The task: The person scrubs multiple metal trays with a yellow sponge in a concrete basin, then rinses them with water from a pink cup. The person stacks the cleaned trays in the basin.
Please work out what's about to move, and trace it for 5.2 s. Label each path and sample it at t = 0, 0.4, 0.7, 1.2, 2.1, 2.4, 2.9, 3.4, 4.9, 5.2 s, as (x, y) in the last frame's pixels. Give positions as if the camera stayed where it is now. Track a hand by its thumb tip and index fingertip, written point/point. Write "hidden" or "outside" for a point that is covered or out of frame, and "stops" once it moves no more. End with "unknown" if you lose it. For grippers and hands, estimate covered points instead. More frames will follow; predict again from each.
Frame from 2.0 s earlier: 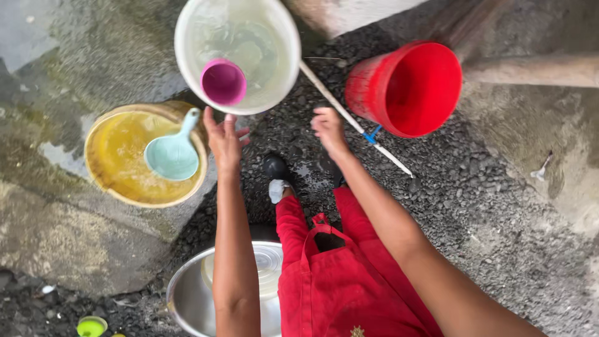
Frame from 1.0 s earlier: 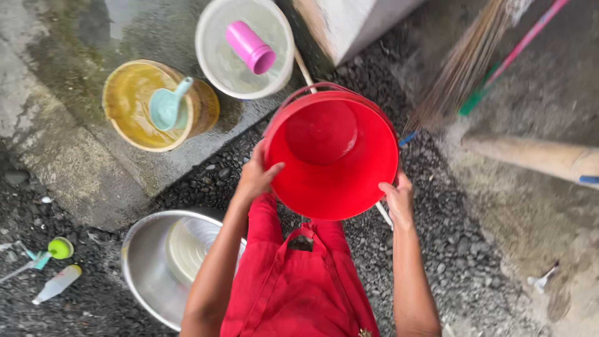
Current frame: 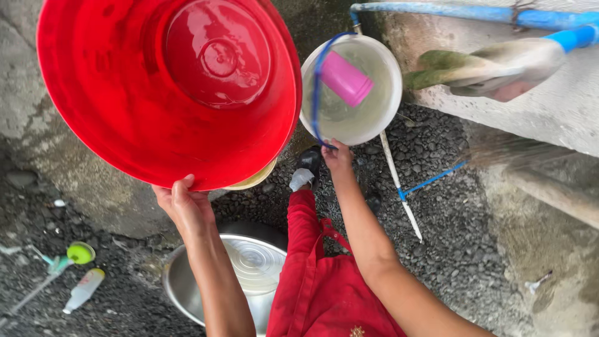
red plastic bucket: (171, 89) (203, 40) (234, 23) (303, 69) (329, 75) (329, 75) (329, 75) hidden hidden hidden
white bucket with blue handle: (350, 90) (353, 84) (357, 86) (386, 153) (437, 238) (464, 267) (551, 331) outside outside outside
pink plastic cup: (344, 79) (344, 79) (344, 79) (344, 79) (344, 79) (344, 79) (344, 79) (344, 79) (344, 79) outside
left hand: (188, 176)/(161, 159) (197, 138)/(177, 126) (223, 119)/(202, 107) (292, 127)/(275, 118) (549, 174)/(537, 90) (561, 166)/(596, 114) outside outside outside outside
right hand: (338, 130)/(337, 128) (346, 100)/(344, 108) (364, 98)/(362, 115) (400, 166)/(394, 179) (442, 256)/(432, 266) (472, 283)/(459, 291) (549, 327)/(540, 327) outside outside outside

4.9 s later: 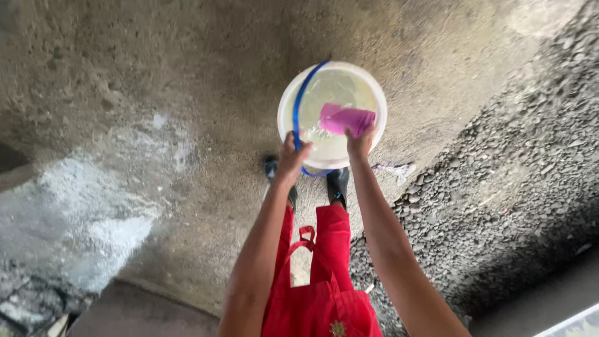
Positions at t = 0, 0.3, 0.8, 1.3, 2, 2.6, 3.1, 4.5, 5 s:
pink plastic cup: (347, 120) (328, 116) (333, 138) outside hidden hidden hidden hidden (294, 118)
left hand: (311, 141)/(302, 131) (276, 151)/(256, 133) (232, 193)/(224, 176) outside unknown
right hand: (352, 123)/(370, 118) (336, 117)/(340, 114) (332, 150)/(334, 146) outside unknown

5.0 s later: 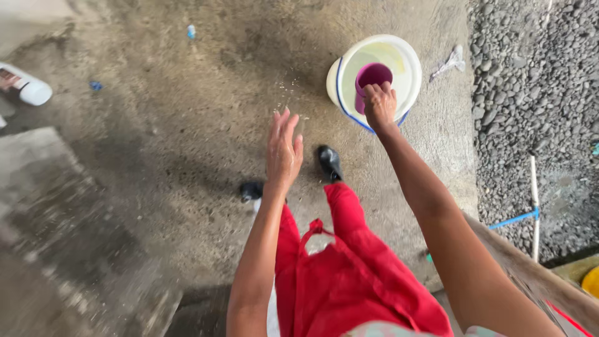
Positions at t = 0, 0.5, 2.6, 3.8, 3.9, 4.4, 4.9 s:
pink plastic cup: (373, 86) (358, 89) hidden hidden hidden hidden outside
left hand: (298, 139)/(296, 118) (336, 129)/(335, 111) outside (13, 328)/(40, 321) (21, 321)/(46, 320) outside outside
right hand: (363, 100)/(362, 95) (356, 89)/(354, 90) unknown

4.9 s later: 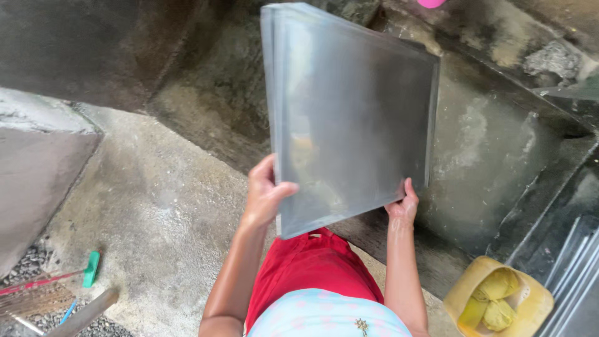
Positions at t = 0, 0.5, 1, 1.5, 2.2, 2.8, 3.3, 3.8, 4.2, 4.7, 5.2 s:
bunch of metal trays: (348, 120) (267, 102) (250, 87) (250, 87) (250, 87) (250, 87) (250, 87) hidden hidden hidden hidden
bunch of metal trays: hidden hidden hidden hidden (408, 142) (408, 128) (326, 133) (257, 115) (233, 94) stops
left hand: (292, 187)/(292, 162) (218, 182)/(213, 177) (297, 143)/(294, 133) (357, 139)/(352, 138) (371, 131)/(369, 128) (369, 136)/(373, 126) (261, 179)/(258, 161) (208, 193)/(198, 185) (257, 159)/(241, 145) (346, 146)/(340, 140) (358, 142)/(353, 137)
right hand: (411, 177)/(400, 172) (340, 110)/(342, 103) (365, 96)/(383, 86) (427, 166)/(442, 157) (409, 166)/(420, 156) (436, 189)/(424, 196) (402, 186)/(400, 185) (334, 120)/(339, 107) (399, 118)/(416, 111) (457, 180)/(481, 182) (418, 171)/(438, 166)

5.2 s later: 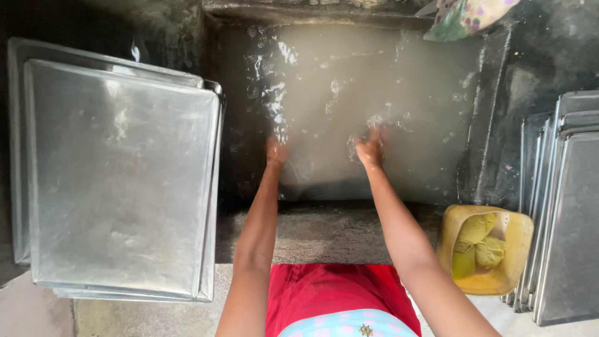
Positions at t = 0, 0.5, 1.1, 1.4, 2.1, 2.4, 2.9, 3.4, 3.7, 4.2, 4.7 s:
bunch of metal trays: hidden (329, 121) (261, 153) (187, 175) (112, 191) stops
bunch of metal trays: hidden hidden hidden hidden hidden hidden hidden hidden (331, 124) (304, 127) (193, 198)
left hand: (287, 147)/(281, 143) (286, 173)/(286, 160) (209, 295)/(200, 275) (161, 321)/(149, 306) (242, 199)/(230, 189) (294, 145)/(283, 135) (261, 151)/(246, 146) (261, 145)/(244, 143) (267, 143)/(255, 142) (268, 178)/(268, 165) (171, 304)/(161, 278)
right hand: (360, 143)/(376, 127) (382, 159)/(380, 162) (336, 171)/(333, 169) (278, 178)/(281, 176) (356, 133)/(379, 119) (400, 132)/(426, 125) (394, 125)/(405, 128) (393, 133)/(400, 138) (385, 152)/(381, 157) (373, 158)/(362, 159) (326, 174)/(316, 171)

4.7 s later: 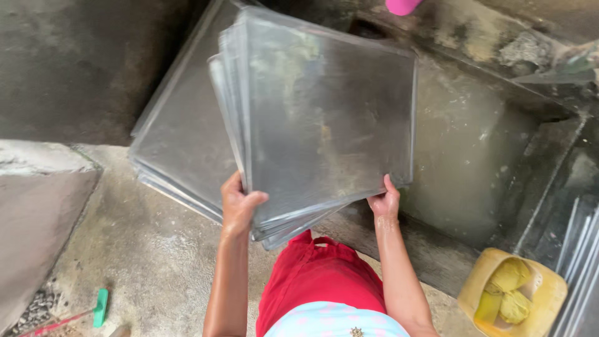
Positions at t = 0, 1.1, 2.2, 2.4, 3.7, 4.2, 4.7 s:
bunch of metal trays: (320, 122) (285, 84) (285, 84) (285, 84) (285, 84) hidden hidden
bunch of metal trays: hidden hidden hidden (405, 152) (272, 134) (250, 120) (287, 163)
left hand: (263, 195)/(260, 175) (358, 148)/(346, 138) (345, 131)/(328, 123) (347, 132)/(332, 124) (191, 206)/(181, 176) (196, 224)/(192, 204) (318, 252)/(331, 249)
right hand: (388, 174)/(379, 170) (440, 177)/(468, 182) (443, 178)/(442, 186) (444, 178)/(440, 184) (382, 166)/(376, 160) (342, 116)/(343, 121) (430, 236)/(447, 217)

